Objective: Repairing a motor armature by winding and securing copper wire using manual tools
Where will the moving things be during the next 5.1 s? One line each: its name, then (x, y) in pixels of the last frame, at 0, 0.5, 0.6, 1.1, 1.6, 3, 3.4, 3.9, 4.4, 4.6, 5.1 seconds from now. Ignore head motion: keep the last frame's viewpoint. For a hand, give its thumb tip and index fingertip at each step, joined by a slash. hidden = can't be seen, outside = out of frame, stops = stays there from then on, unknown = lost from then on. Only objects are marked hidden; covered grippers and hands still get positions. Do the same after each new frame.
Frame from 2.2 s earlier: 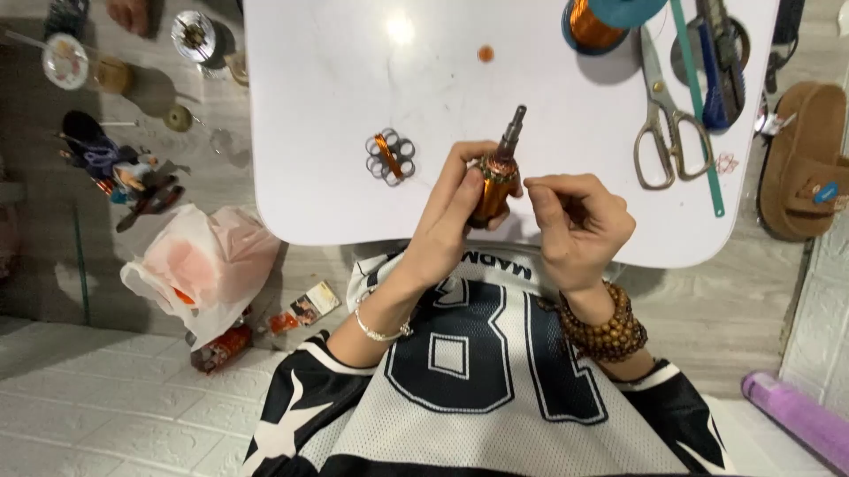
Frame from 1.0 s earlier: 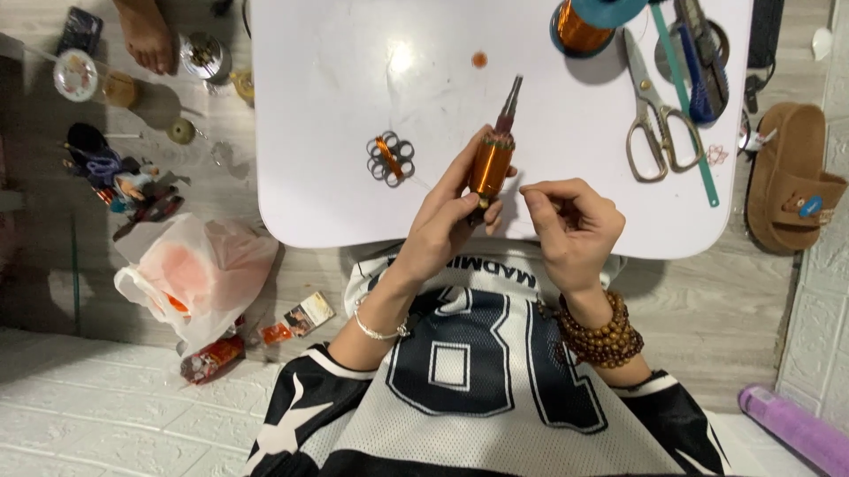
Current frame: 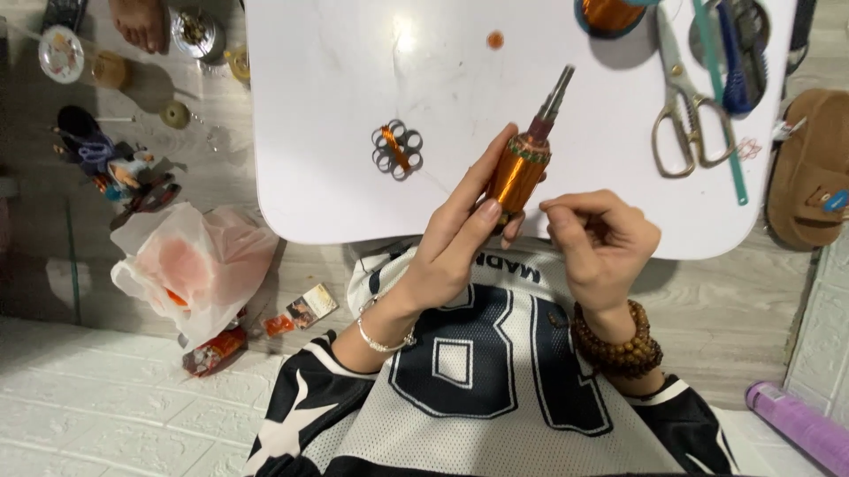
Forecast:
copper-wound motor armature: (525, 159) (527, 161) (526, 160) (520, 164) (519, 172) (521, 194) (519, 206) (520, 227) (512, 223) stops
left hand: (498, 202)/(509, 131) (501, 202)/(514, 130) (500, 202)/(512, 131) (496, 203)/(507, 134) (503, 208)/(512, 143) (490, 208)/(513, 156) (490, 222)/(521, 175) (490, 229)/(528, 194) (487, 223)/(523, 198) (483, 216)/(521, 193) (485, 227)/(512, 205)
right hand: (557, 204)/(550, 202) (560, 203)/(551, 204) (558, 204)/(549, 202) (558, 205)/(548, 205) (562, 201)/(555, 202) (546, 206)/(541, 210) (543, 211)/(538, 212) (551, 214)/(538, 213) (528, 200)/(527, 213) (532, 193)/(530, 214) (509, 209)/(516, 215)

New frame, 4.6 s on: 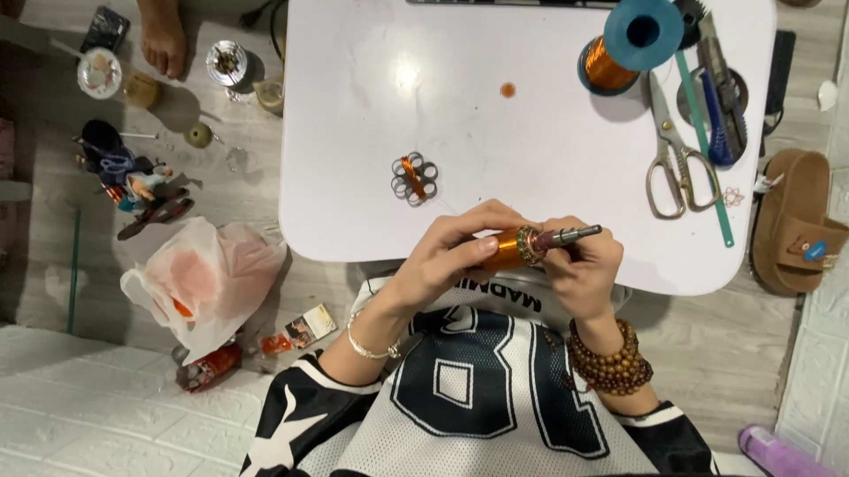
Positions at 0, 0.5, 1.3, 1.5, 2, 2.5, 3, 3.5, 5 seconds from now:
copper-wound motor armature: (521, 246) (517, 249) (521, 225) (522, 225) (520, 220) (527, 225) (516, 229) (511, 238) (515, 223)
left hand: (496, 242)/(529, 223) (496, 252)/(520, 234) (492, 218)/(519, 199) (492, 215)/(520, 196) (489, 215)/(520, 193) (505, 231)/(527, 200) (489, 219)/(519, 203) (481, 220)/(504, 188) (492, 215)/(537, 198)
right hand: (537, 225)/(536, 244) (517, 238)/(523, 243) (510, 253)/(520, 256) (505, 242)/(515, 266) (531, 243)/(518, 265) (519, 247)/(516, 275) (546, 247)/(528, 255) (529, 264)/(519, 257) (551, 251)/(531, 268)

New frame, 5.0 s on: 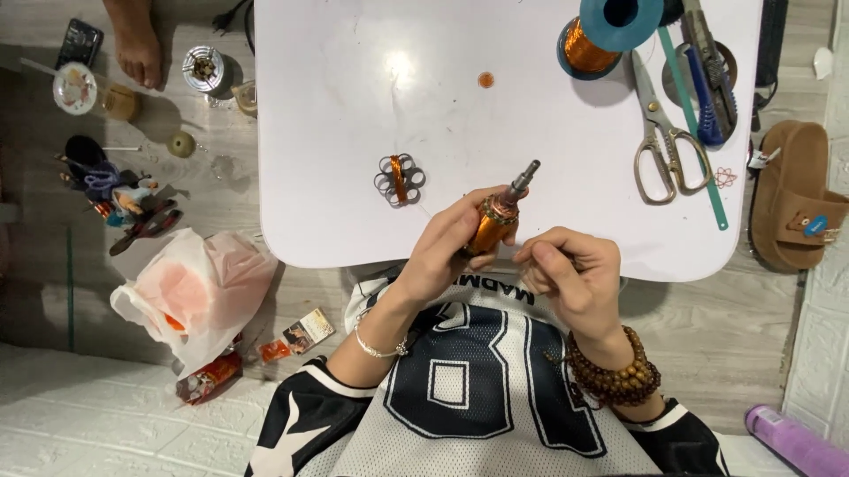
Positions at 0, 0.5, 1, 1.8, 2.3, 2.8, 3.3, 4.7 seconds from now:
copper-wound motor armature: (496, 217) (509, 223) (518, 229) (508, 230) (508, 229) (506, 237) (489, 234) (496, 245)
thin copper wire strand: (515, 246) (525, 256) (537, 241) (529, 247) (526, 249) (522, 248) (518, 248) hidden
left hand: (471, 211)/(518, 190) (501, 253)/(524, 193) (508, 240)/(538, 202) (502, 232)/(530, 210) (498, 229)/(530, 210) (495, 238)/(528, 214) (472, 225)/(509, 196) (485, 245)/(513, 236)
right hand: (535, 244)/(516, 262) (543, 233)/(525, 252) (556, 228)/(538, 247) (551, 232)/(532, 246) (550, 233)/(531, 247) (550, 223)/(534, 239) (540, 234)/(528, 245) (534, 220)/(523, 229)

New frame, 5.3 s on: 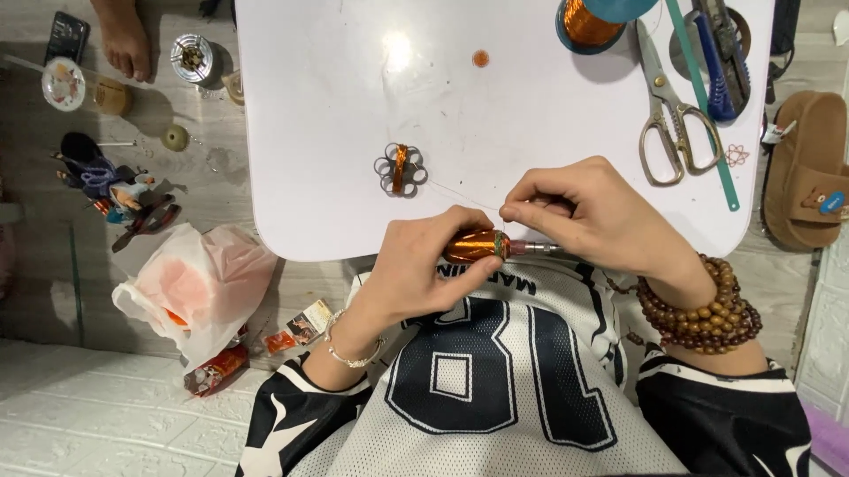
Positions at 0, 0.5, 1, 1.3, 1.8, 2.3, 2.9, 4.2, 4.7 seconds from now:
copper-wound motor armature: (492, 245) (497, 245) (497, 247) (490, 237) (491, 235) (501, 245) (485, 234) (438, 199) (442, 210)
thin copper wire strand: (501, 216) (484, 204) (497, 208) (491, 206) (488, 199) (495, 203) (484, 197) (463, 231) (477, 239)
left hand: (496, 258)/(491, 225) (513, 262)/(476, 208) (512, 263)/(483, 230) (513, 249)/(489, 210) (512, 243)/(488, 201) (519, 254)/(489, 234) (505, 241)/(479, 216) (459, 205)/(429, 186) (457, 223)/(427, 189)
right hand: (510, 214)/(503, 228) (489, 210)/(498, 217) (492, 206)/(507, 213) (498, 214)/(504, 213) (491, 211)/(495, 211) (491, 192)/(500, 200) (488, 209)/(499, 212) (471, 247)/(464, 235) (489, 246)/(470, 253)

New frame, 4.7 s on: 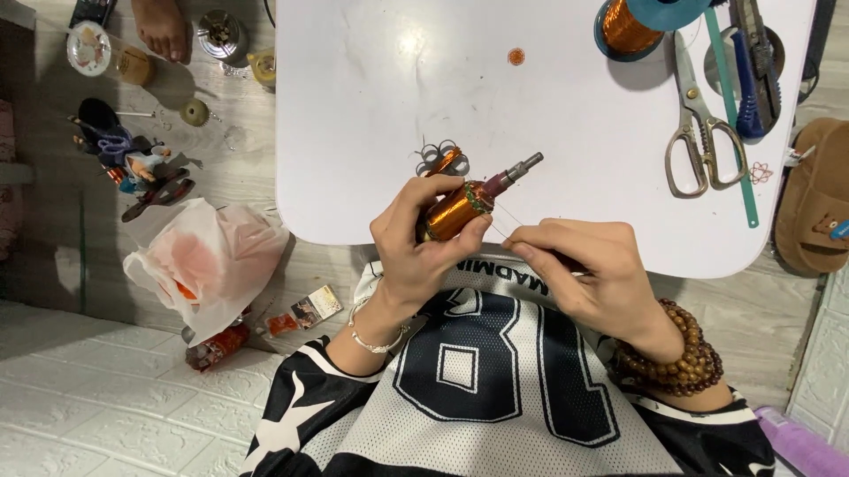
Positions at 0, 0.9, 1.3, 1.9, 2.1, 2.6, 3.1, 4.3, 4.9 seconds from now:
copper-wound motor armature: (470, 201) (483, 182) (493, 177) (498, 174) (500, 175) (510, 180) (517, 184) (523, 197) (516, 203)
thin copper wire strand: (503, 232) (511, 217) (519, 217) (517, 209) (520, 210) (527, 204) (544, 200) (558, 207) (555, 211)
left hand: (483, 215)/(456, 179) (505, 196)/(478, 157) (511, 194)/(486, 153) (505, 190)/(489, 149) (500, 185)/(492, 147) (488, 177)/(505, 158) (500, 183)/(513, 157) (526, 216)/(508, 179) (522, 219)/(503, 181)
right hand: (514, 240)/(495, 245) (520, 235)/(499, 234) (533, 221)/(511, 220) (536, 213)/(518, 222) (532, 215)/(531, 201) (531, 200)/(525, 199) (550, 206)/(535, 212) (569, 218)/(543, 219) (551, 223)/(533, 228)

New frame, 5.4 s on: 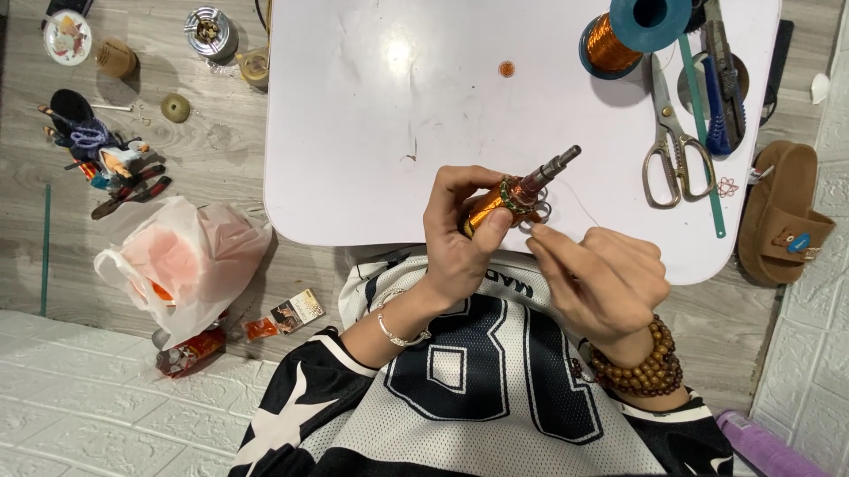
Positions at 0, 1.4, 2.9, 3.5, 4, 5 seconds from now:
copper-wound motor armature: (508, 200) (520, 201) (518, 201) (520, 202) (517, 206) (510, 224)
thin copper wire strand: (531, 225) (547, 210) (542, 212) (542, 208) (542, 204) (516, 197)
left hand: (506, 211)/(494, 183) (511, 213)/(505, 183) (506, 207)/(504, 184) (499, 196)/(514, 180) (490, 194)/(511, 183) (518, 233)/(518, 214)
right hand: (542, 242)/(533, 230) (532, 217)/(549, 199) (543, 214)/(547, 213) (543, 208)/(547, 209) (543, 205)/(543, 203) (520, 183)/(521, 184)

